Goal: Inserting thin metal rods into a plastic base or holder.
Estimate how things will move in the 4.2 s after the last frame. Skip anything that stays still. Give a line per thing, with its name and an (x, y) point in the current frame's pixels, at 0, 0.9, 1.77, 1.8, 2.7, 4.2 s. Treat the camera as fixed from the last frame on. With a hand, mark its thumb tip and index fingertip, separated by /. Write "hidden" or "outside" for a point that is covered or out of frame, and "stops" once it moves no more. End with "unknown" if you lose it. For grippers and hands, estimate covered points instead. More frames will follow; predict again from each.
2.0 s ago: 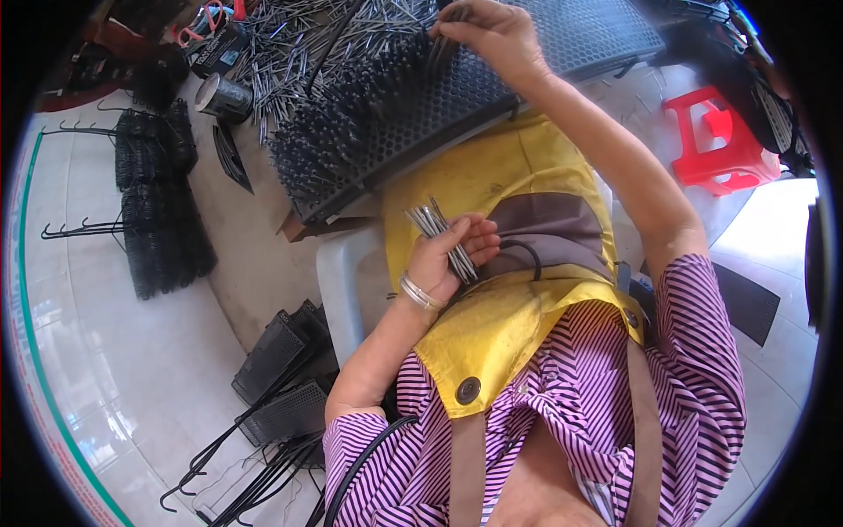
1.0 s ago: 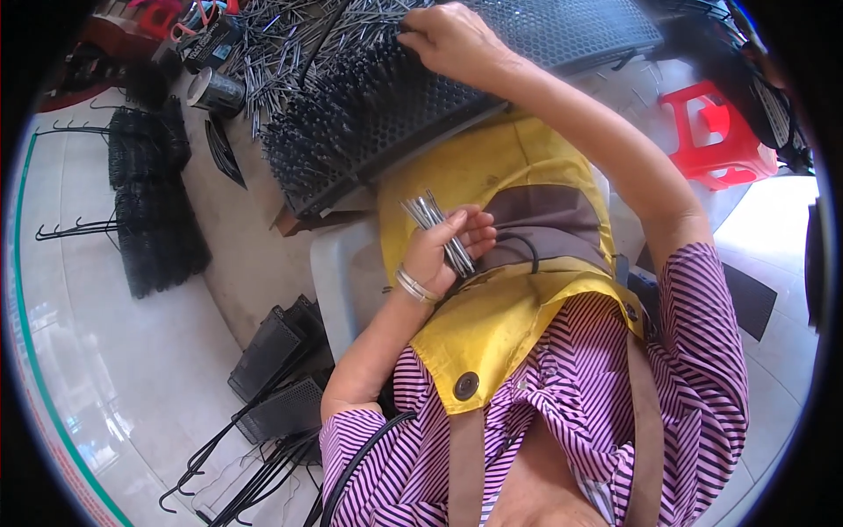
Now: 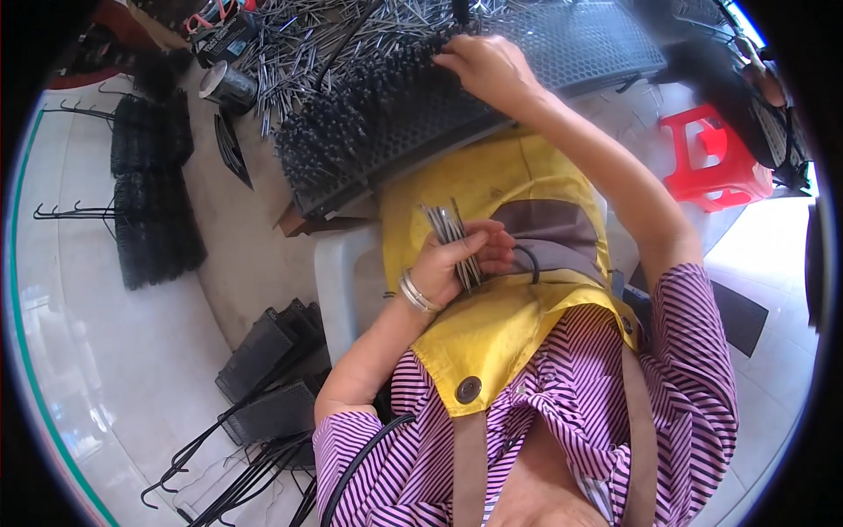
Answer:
right hand: (441, 59)/(454, 54) (438, 69)/(430, 58) (438, 46)/(436, 38) (441, 50)/(439, 43) (478, 215)/(477, 213) (504, 22)/(504, 20)

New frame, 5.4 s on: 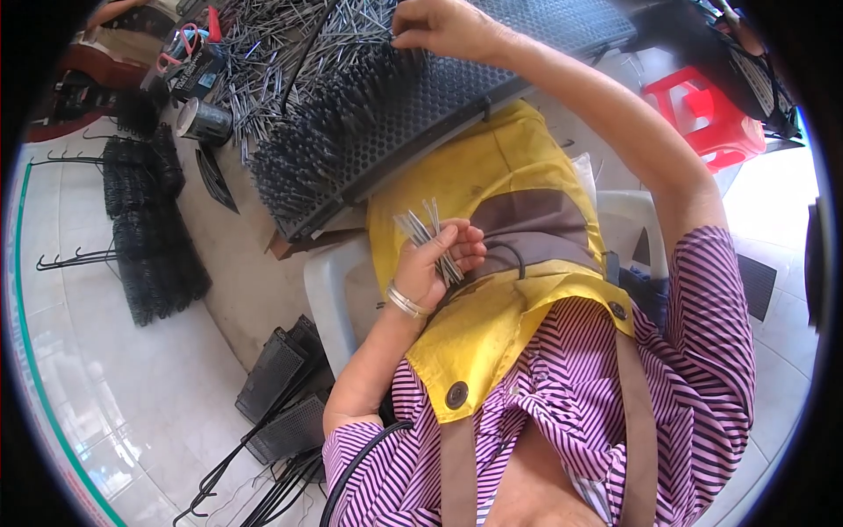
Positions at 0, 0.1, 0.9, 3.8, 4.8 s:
right hand: (402, 42)/(399, 33) (400, 42)/(398, 33) (444, 223)/(446, 227) (362, 64)/(368, 57) (380, 92)/(384, 76)

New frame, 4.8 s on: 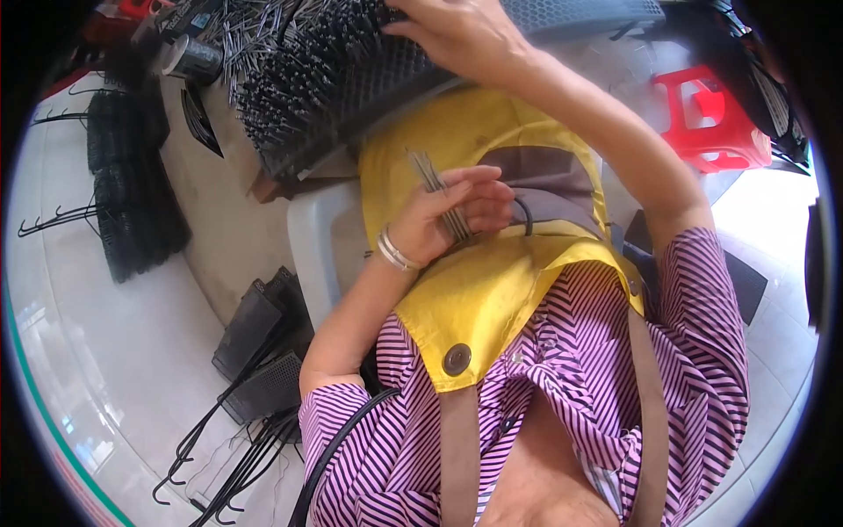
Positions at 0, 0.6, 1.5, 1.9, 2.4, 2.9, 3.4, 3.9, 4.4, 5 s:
bundle of thin metal rods: (441, 198) (460, 177) (443, 176) (448, 178) (447, 178) (452, 178) (454, 176) (452, 175) (450, 189) (439, 26)
small bunch of thin metal rods: hidden hidden (490, 6) outside hidden hidden hidden hidden hidden hidden
left hand: (461, 179)/(495, 170) (462, 170)/(496, 172) (447, 166)/(468, 153) (453, 174)/(470, 155) (453, 174)/(473, 155) (458, 178)/(478, 159) (459, 177)/(481, 159) (458, 175)/(478, 162) (485, 195)/(501, 191) (489, 200)/(491, 158)
right hand: (399, 22)/(406, 7) (456, 140)/(458, 134) outside outside outside outside outside (443, 54)/(478, 50) (436, 171)/(426, 153) outside

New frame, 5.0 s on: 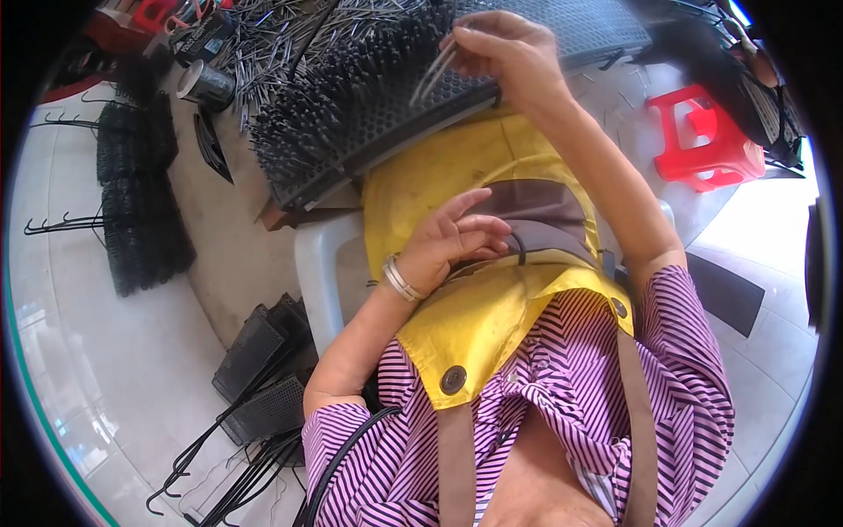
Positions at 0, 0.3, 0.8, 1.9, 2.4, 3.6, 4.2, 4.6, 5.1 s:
bundle of thin metal rods: (436, 69) (412, 51) hidden hidden hidden hidden hidden hidden hidden
left hand: (483, 234)/(486, 193) (477, 229)/(486, 195) (477, 225)/(488, 196) (387, 204)/(381, 189) (366, 186)/(357, 174) (370, 180)/(370, 170) (371, 180)/(370, 170) (375, 183)/(363, 168) (375, 187)/(364, 168)
right hand: (464, 28)/(457, 26) (426, 26)/(423, 20) (392, 56)/(391, 45) (410, 148)/(412, 138) (432, 184)/(430, 179) (395, 114)/(393, 105) (382, 109)/(388, 108) (379, 111)/(388, 106) (390, 105)/(386, 104)

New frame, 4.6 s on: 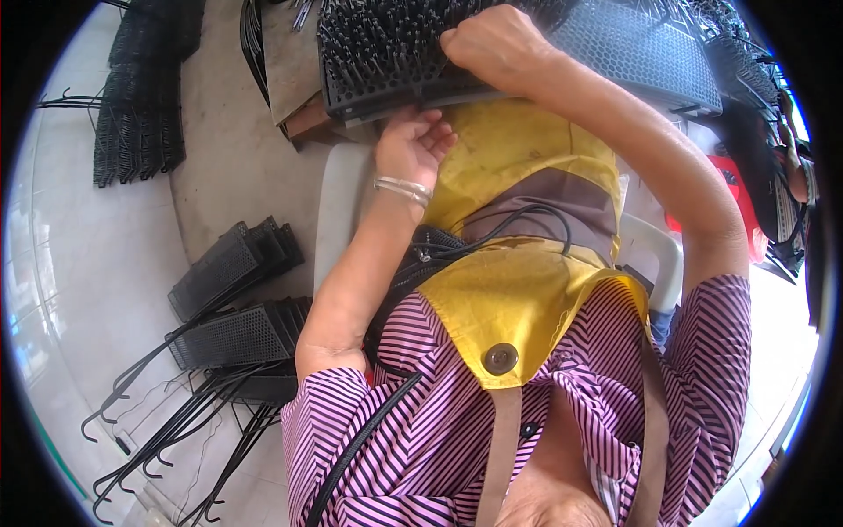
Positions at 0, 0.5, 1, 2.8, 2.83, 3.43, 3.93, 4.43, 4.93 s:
single thin metal rod: hidden hidden hidden hidden hidden (462, 42) (461, 63) (458, 58) (456, 54)
left hand: (423, 126)/(412, 107) (422, 129)/(413, 107) (425, 133)/(413, 108) (410, 105)/(424, 110) (410, 106)/(424, 111) (412, 113)/(425, 117) (414, 110)/(420, 118) (413, 110)/(427, 109) (419, 111)/(428, 115)
right hand: (466, 55)/(475, 55) (475, 55)/(471, 53) (473, 50)/(473, 45) (479, 51)/(482, 46) (480, 49)/(482, 44) (475, 22)/(480, 16) (481, 49)/(491, 50) (461, 57)/(455, 59) (456, 67)/(449, 62)

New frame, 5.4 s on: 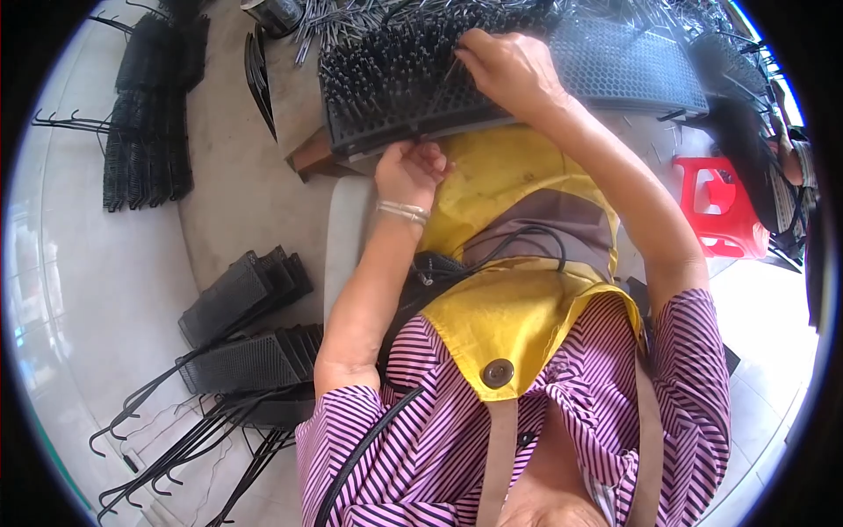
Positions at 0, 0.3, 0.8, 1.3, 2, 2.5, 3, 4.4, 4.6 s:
right hand: (464, 53)/(476, 55) (461, 55)/(461, 48) (458, 61)/(463, 55) (456, 55)/(460, 49) (460, 63)/(463, 55) (452, 76)/(454, 71) (451, 74)/(449, 63) (452, 66)/(464, 65) (450, 66)/(462, 72)

